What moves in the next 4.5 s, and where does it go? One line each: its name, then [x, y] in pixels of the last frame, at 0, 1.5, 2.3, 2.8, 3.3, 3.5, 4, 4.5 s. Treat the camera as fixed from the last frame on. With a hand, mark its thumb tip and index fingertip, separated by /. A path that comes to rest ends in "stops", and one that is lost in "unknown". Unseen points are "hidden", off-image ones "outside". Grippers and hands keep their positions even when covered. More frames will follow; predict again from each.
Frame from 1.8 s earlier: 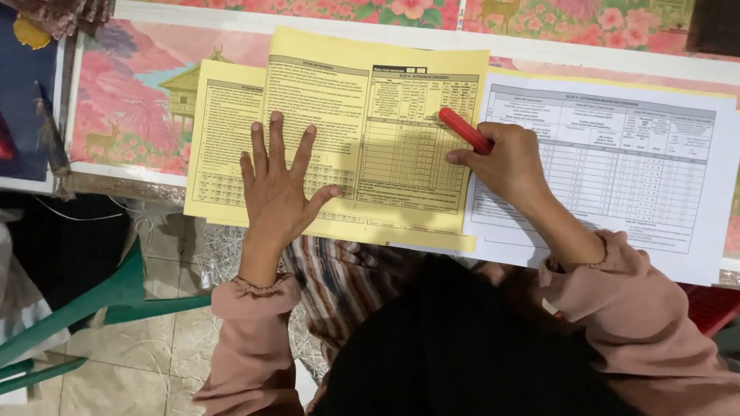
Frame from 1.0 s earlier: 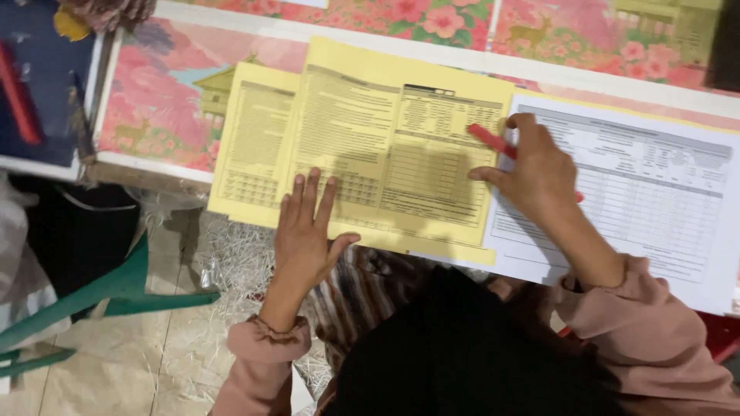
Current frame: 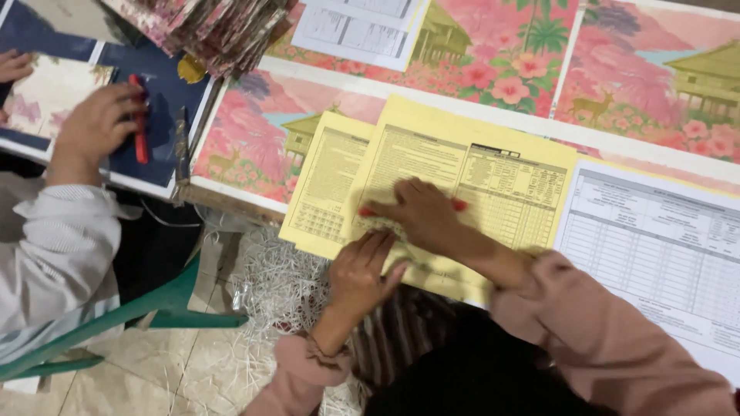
red stick-shaped folding tool: [416, 209] [689, 159] outside outside outside outside outside outside
yellow and white printed form set: [553, 225] [552, 248] hidden hidden hidden hidden hidden hidden
yellow and white printed form set: [370, 7] outside [540, 150] [492, 226] [518, 242] [520, 254] [532, 240] [508, 238]
left hand: [410, 259]/[395, 235] [583, 88]/[544, 74] [313, 119]/[293, 76] [385, 203]/[311, 165] [474, 244]/[487, 182] [548, 269]/[559, 209] [600, 292]/[583, 216] [609, 283]/[573, 209]
right hand: [393, 211]/[370, 207] [672, 156]/[688, 146] unknown

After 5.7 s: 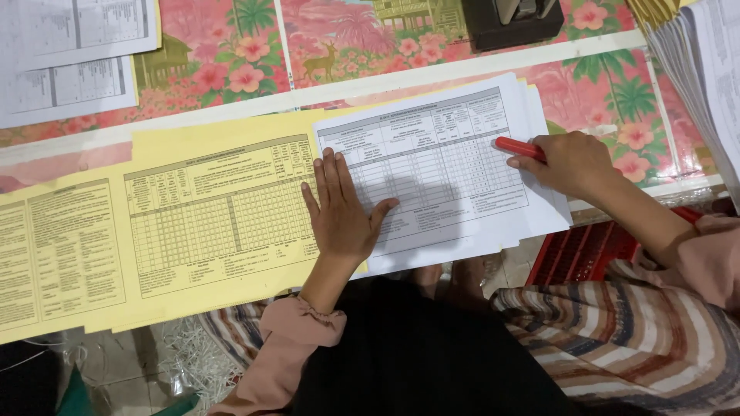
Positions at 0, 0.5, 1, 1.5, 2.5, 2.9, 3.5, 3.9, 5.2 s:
red stick-shaped folding tool: [523, 149] [519, 147] [520, 145] [523, 143] [336, 125] [334, 116] [335, 134] [327, 131] [311, 140]
yellow and white printed form set: [310, 202] [311, 205] [310, 205] [313, 202] [282, 200] [257, 210] [315, 200] [312, 189] [298, 195]
left hand: [397, 200]/[337, 157] [397, 201]/[337, 157] [399, 203]/[337, 160] [407, 224]/[347, 176] [199, 258]/[147, 276] [53, 300]/[41, 322] [262, 284]/[240, 264] [203, 242]/[161, 201] [217, 260]/[171, 231]
right hand: [510, 161]/[545, 170] [511, 159]/[542, 165] [512, 155]/[540, 162] [514, 157]/[541, 161] [319, 126]/[297, 123] [322, 120]/[311, 98] [326, 156]/[339, 159] [322, 155]/[336, 152] [308, 165]/[327, 134]

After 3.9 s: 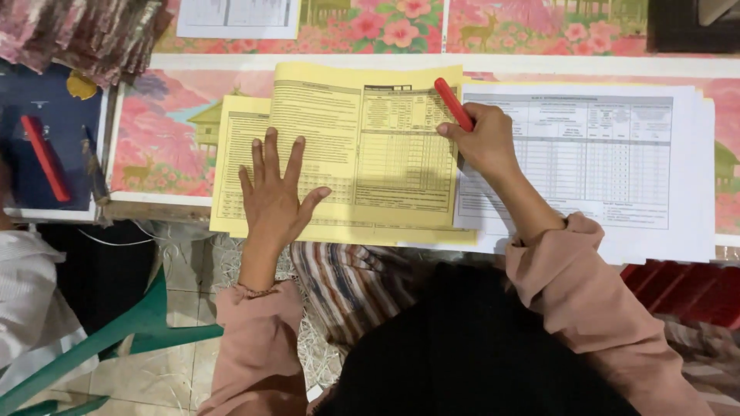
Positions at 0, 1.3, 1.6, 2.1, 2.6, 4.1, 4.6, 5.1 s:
red stick-shaped folding tool: [454, 106] [446, 112] [370, 176] [340, 101] [346, 47] hidden hidden hidden
yellow and white printed form set: [451, 159] [447, 162] [455, 158] [456, 159] [441, 93] stops
yellow and white printed form set: outside outside outside outside outside [488, 147] [487, 144] [435, 184]
left hand: [329, 187]/[299, 140] [331, 207]/[294, 170] [323, 208]/[311, 193] [321, 207]/[311, 195] [282, 178]/[275, 194] [394, 125]/[347, 79] [394, 153]/[383, 157] [306, 208]/[303, 176]
right hand: [442, 129]/[457, 130] [436, 136]/[465, 109] [341, 173]/[345, 175] [273, 102]/[261, 96] [279, 45]/[279, 8] unknown

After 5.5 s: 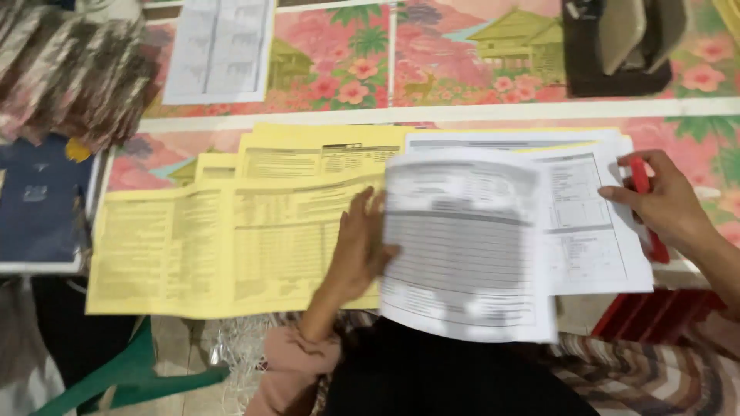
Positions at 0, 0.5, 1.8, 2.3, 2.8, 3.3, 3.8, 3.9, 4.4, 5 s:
red stick-shaped folding tool: [644, 202] [675, 207] [633, 184] [632, 179] [437, 182] [445, 266] [500, 212] [517, 208] [526, 202] [528, 203]
yellow and white printed form set: [370, 237] [397, 235] [378, 220] [376, 217] [369, 215] [369, 219] [358, 218] [371, 214] [389, 205] [393, 207]
left hand: [400, 245]/[379, 191] [458, 236]/[426, 183] [450, 213]/[412, 166] [435, 284]/[412, 249] [420, 280]/[418, 271] [343, 274]/[341, 274] [203, 267]/[191, 272] [182, 272]/[180, 280] [100, 243]/[131, 250] [208, 219]/[200, 206]
right hand: [603, 189]/[620, 168] [634, 189]/[635, 200] [616, 193]/[621, 192] [606, 179]/[636, 184] [413, 184]/[389, 182] [421, 260]/[394, 264] [484, 200]/[464, 189] [494, 193]/[480, 180] [507, 188]/[500, 169] [514, 188]/[511, 182]

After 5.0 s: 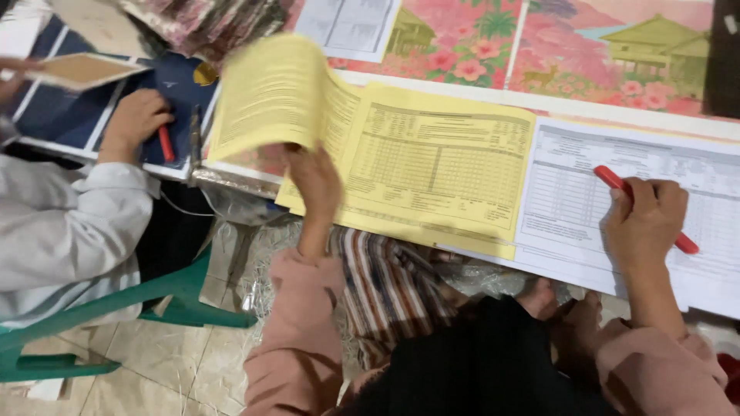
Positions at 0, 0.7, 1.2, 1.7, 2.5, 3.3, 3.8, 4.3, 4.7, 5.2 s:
red stick-shaped folding tool: [642, 206] [545, 186] [542, 186] [545, 186] [546, 187] [409, 115] [542, 160] [659, 217] [649, 194] [655, 195]
yellow and white printed form set: [497, 179] [523, 179] [520, 177] [522, 174] [520, 176] [516, 171] [496, 179] [526, 187] [518, 194] [522, 190]
left hand: [318, 150]/[314, 136] [424, 178]/[404, 122] [414, 167]/[396, 126] [414, 168]/[397, 128] [391, 233]/[366, 186] [372, 202]/[358, 191] [340, 165]/[313, 152] [455, 197]/[446, 141] [477, 224]/[464, 161] [481, 264]/[470, 216]
right hand: [628, 188]/[628, 181] [506, 183]/[523, 154] [502, 185]/[515, 155] [502, 185]/[517, 156] [504, 187]/[517, 158] [370, 114]/[360, 105] [541, 169]/[542, 152] [666, 171]/[623, 188] [612, 205]/[632, 208] [619, 204]/[651, 193]

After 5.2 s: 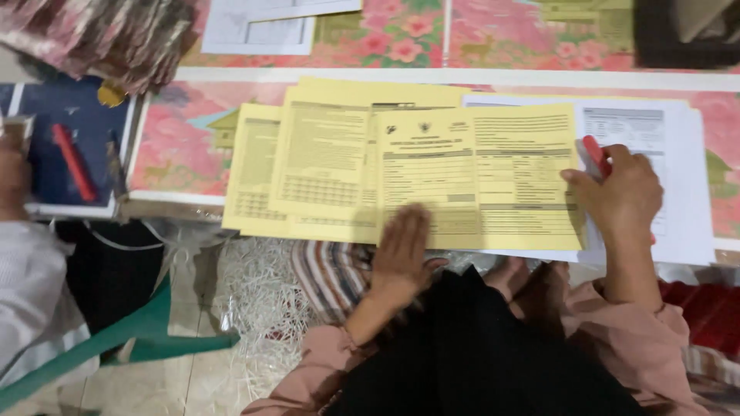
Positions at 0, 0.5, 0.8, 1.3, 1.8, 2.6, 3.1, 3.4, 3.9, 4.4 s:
red stick-shaped folding tool: [601, 162] [412, 146] [412, 177] [589, 218] [531, 210] [582, 252] [552, 226] [656, 234] hidden hidden
yellow and white printed form set: [476, 177] [473, 180] [477, 181] [479, 183] [411, 178] [404, 179] stops
yellow and white printed form set: [303, 8] [303, 8] [303, 8] [303, 8] [303, 8] outside outside [483, 43] [630, 132] [490, 99]
left hand: [448, 261]/[429, 214] [436, 248]/[440, 240] [437, 250]/[440, 243] [481, 265]/[467, 218] [323, 198]/[320, 184] [386, 39]/[361, 15] [518, 59]/[515, 23] [666, 240]/[667, 184] [464, 130]/[484, 143] [156, 105]/[180, 45]
right hand: [570, 175]/[597, 160] [385, 150]/[366, 152] [390, 175]/[368, 175] [555, 222]/[587, 228] [503, 214]/[519, 195] [575, 260]/[578, 220] [511, 234]/[545, 179] [629, 232]/[629, 241] unknown

